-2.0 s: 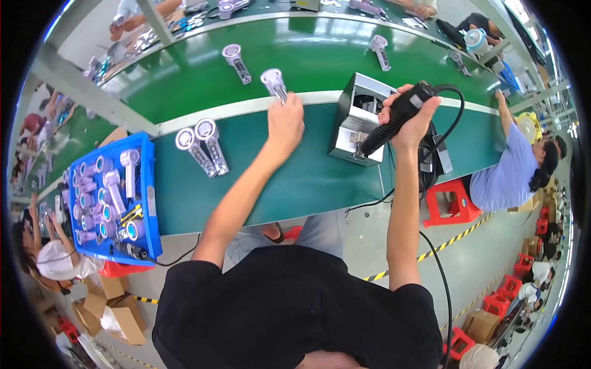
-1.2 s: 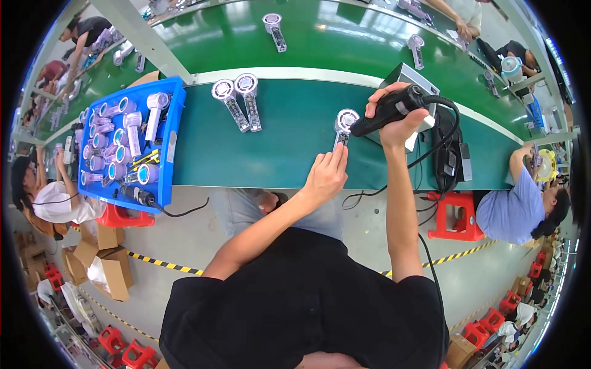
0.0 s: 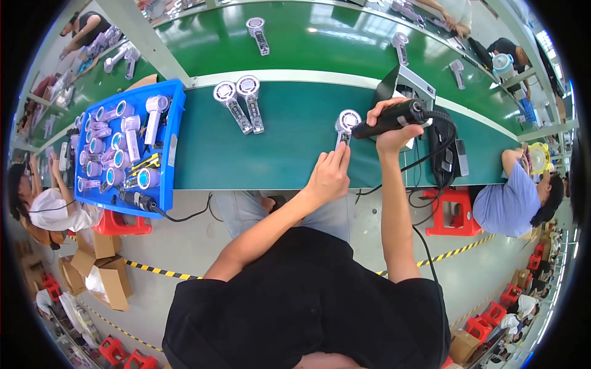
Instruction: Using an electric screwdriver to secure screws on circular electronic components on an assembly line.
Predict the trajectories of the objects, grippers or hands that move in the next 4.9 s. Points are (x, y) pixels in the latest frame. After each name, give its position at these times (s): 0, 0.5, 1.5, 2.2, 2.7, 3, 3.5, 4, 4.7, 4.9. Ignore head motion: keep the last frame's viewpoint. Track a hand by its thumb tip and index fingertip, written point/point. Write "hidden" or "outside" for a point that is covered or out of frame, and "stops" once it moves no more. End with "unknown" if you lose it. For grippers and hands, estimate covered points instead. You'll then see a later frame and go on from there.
black electric screwdriver: (391, 119) (435, 107) (375, 98) (375, 105) (434, 105) (429, 106) (412, 120) (405, 126) (438, 112) (433, 108)
lilac handheld fan body: (345, 129) (348, 122) (347, 123) (347, 123) (347, 115) stops
left hand: (342, 173)/(345, 147) (342, 166)/(351, 143) (343, 165)/(351, 142) (344, 164)/(351, 142) (351, 154)/(357, 132) (354, 158)/(363, 139) (356, 157)/(362, 141) (355, 158)/(362, 141) (353, 161)/(361, 137) (353, 160)/(360, 135)
right hand: (422, 136)/(389, 99) (476, 101)/(441, 81) (412, 96)/(370, 77) (404, 115)/(365, 87) (473, 94)/(439, 79) (470, 91)/(435, 79) (451, 123)/(415, 97) (437, 140)/(402, 108) (478, 114)/(442, 87) (472, 99)/(436, 84)

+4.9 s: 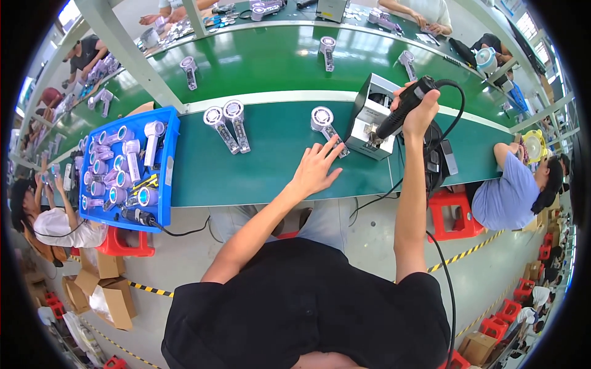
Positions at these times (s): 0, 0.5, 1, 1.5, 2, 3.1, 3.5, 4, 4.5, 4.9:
black electric screwdriver: (404, 109) (384, 122) (374, 127) (372, 130) (417, 111) (404, 107) (383, 125) (376, 130) (372, 141) (387, 148)
left hand: (338, 171)/(341, 146) (338, 171)/(341, 146) (338, 171)/(341, 145) (339, 170)/(341, 146) (336, 170)/(342, 147) (337, 170)/(343, 146) (337, 170)/(343, 146) (337, 170)/(341, 146) (337, 170)/(341, 147) (339, 157)/(343, 136)
right hand: (440, 93)/(406, 86) (424, 116)/(384, 101) (408, 122)/(371, 107) (398, 137)/(366, 116) (460, 107)/(420, 90) (441, 88)/(406, 84) (425, 122)/(382, 106) (410, 134)/(375, 113) (401, 155)/(370, 127) (424, 165)/(390, 130)

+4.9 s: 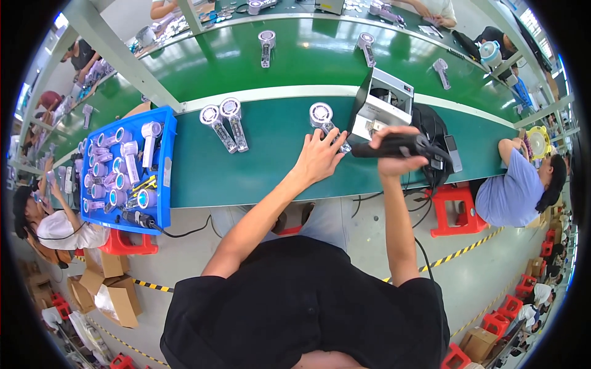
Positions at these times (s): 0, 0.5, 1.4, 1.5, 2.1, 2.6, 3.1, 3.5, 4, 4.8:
black electric screwdriver: (390, 147) (386, 156) (427, 176) (438, 173) (453, 148) (409, 157) (416, 166) (433, 122) (406, 103) (410, 104)
lilac handheld fan body: (326, 124) (298, 82) (284, 43) stops
lilac handheld fan body: (267, 47) (267, 47) (255, 43) (252, 44) (257, 99) (254, 112) stops
lilac handheld fan body: (367, 48) (367, 48) (367, 48) (367, 48) (367, 48) (348, 39) (352, 65) (332, 136) (324, 133) (322, 135)
left hand: (340, 154)/(345, 133) (316, 105)/(309, 91) (262, 61)/(256, 50) (256, 63)/(254, 55) (267, 135)/(264, 117) (345, 68)/(341, 50) (334, 89)/(338, 76) (320, 167)/(312, 152) (327, 147)/(324, 144) (319, 153)/(321, 151)
right hand: (428, 166)/(394, 128) (422, 175)/(398, 140) (456, 211)/(441, 166) (471, 215)/(460, 166) (491, 192)/(480, 137) (406, 166)/(417, 146) (404, 150)/(423, 149) (421, 103)/(438, 99) (396, 82)/(409, 80) (402, 81)/(414, 75)

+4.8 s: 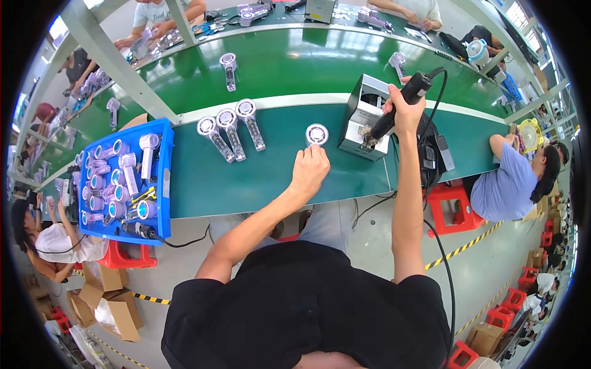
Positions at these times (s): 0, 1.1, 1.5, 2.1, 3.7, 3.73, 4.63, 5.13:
black electric screwdriver: (399, 107) (348, 116) (345, 118) (344, 119) (391, 109) (392, 109) (397, 112) (354, 119)
left hand: (313, 160)/(315, 158) (314, 162)/(315, 153) (317, 164)/(317, 161) (319, 160)/(318, 161) (222, 286)/(222, 288) (219, 277)/(220, 278) (324, 181)/(315, 154) (329, 185)/(316, 157)
right hand: (390, 86)/(401, 80) (328, 107)/(340, 94) (321, 114)/(333, 110) (321, 115)/(333, 108) (376, 94)/(386, 86) (380, 97)/(390, 89) (391, 92)/(396, 85) (336, 108)/(349, 94)

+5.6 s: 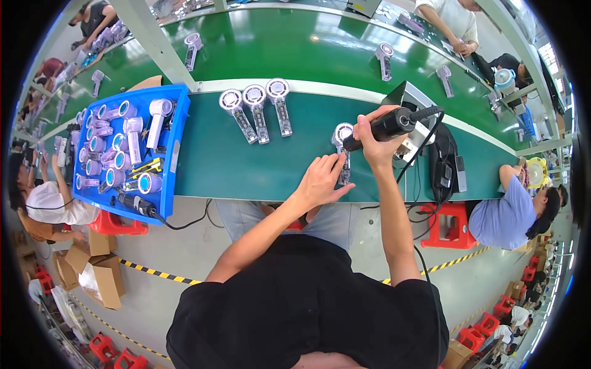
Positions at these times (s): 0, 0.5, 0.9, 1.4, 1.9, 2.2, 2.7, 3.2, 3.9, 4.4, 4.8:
black electric screwdriver: (380, 128) (385, 131) (445, 132) (413, 145) (403, 148) (400, 151) (399, 157) (442, 126) (442, 129) (422, 141) (398, 147)
lilac handheld fan body: (343, 149) (345, 146) (342, 134) stops
left hand: (350, 185)/(344, 155) (350, 185)/(344, 155) (350, 173)/(350, 152) stops
right hand: (357, 117)/(373, 110) (365, 118)/(383, 112) (437, 111)/(469, 104) (407, 130)/(442, 114) (388, 137)/(426, 119) (385, 140)/(423, 122) (383, 145)/(420, 126) (433, 105)/(468, 96) (434, 109)/(470, 99) (415, 123)/(452, 107) (381, 137)/(423, 112)

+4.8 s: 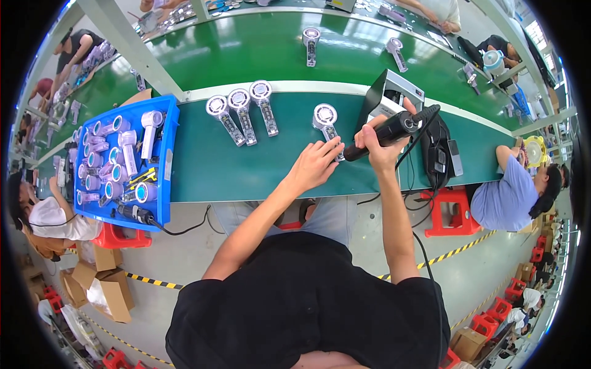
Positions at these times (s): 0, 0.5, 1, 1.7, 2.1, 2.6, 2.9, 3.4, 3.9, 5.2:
black electric screwdriver: (381, 135) (368, 146) (373, 153) (454, 184) (429, 116) (407, 120) (384, 114) (383, 115) (377, 130) (396, 116)
lilac handheld fan body: (328, 127) (327, 127) (328, 125) (291, 42) stops
lilac handheld fan body: (310, 45) (310, 45) (310, 45) (291, 38) (308, 74) (345, 126) (333, 127) (329, 120) (330, 116) (329, 132)
left hand: (336, 164)/(342, 146) (334, 165)/(340, 147) (338, 164)/(343, 144) (291, 57)/(286, 46) (305, 96)/(301, 87) (331, 176)/(334, 152) (333, 174)/(336, 152) (334, 173)/(338, 148) (333, 173)/(337, 148) (331, 174)/(338, 154)
right hand: (363, 126)/(403, 97) (345, 140)/(377, 115) (349, 142)/(388, 127) (450, 167)/(481, 167) (417, 97)/(464, 91) (397, 102)/(435, 86) (369, 100)/(410, 83) (370, 102)/(410, 84) (355, 123)/(398, 104) (388, 97)/(430, 81)

